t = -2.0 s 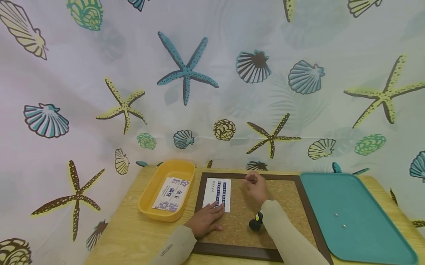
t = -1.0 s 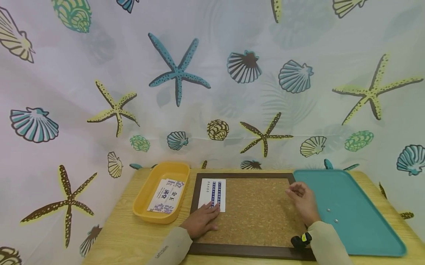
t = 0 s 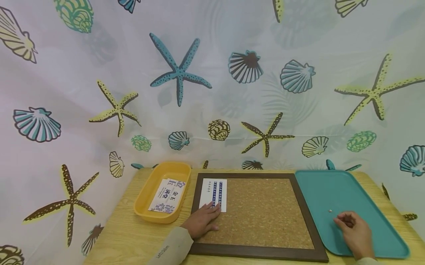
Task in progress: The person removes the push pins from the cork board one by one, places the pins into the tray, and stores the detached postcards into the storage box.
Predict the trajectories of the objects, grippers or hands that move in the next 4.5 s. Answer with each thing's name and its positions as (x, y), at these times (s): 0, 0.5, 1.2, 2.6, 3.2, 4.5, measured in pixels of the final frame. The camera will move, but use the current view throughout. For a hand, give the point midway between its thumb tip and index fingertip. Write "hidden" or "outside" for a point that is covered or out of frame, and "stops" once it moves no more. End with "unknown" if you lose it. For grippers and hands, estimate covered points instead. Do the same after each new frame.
small white push pin: (337, 219) (339, 222) (336, 230) stops
right hand: (331, 213) (333, 216) (333, 216) (331, 212) (309, 204) (248, 199)

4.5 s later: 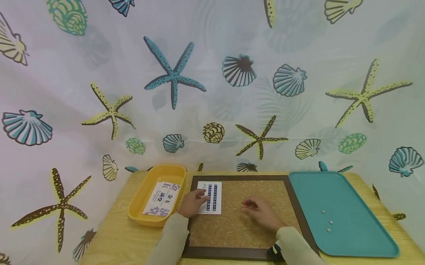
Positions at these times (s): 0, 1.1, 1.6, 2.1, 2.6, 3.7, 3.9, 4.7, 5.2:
left hand: (209, 191) (198, 178) (199, 178) (201, 176) (202, 176) (200, 174) (202, 174) (200, 180) (198, 178)
right hand: (242, 201) (218, 218) (219, 221) (220, 221) unknown

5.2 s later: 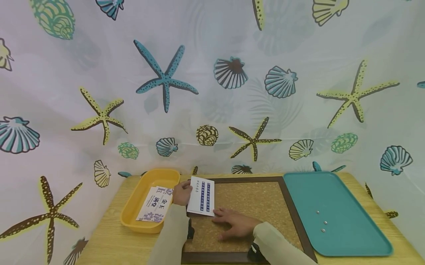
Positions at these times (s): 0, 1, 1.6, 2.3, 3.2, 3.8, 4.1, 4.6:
white postcard with two blue stripes: (201, 196) (193, 187) (175, 185) (156, 190) (153, 196) (157, 205) stops
left hand: (192, 181) (184, 174) (167, 173) (147, 177) (144, 182) stops

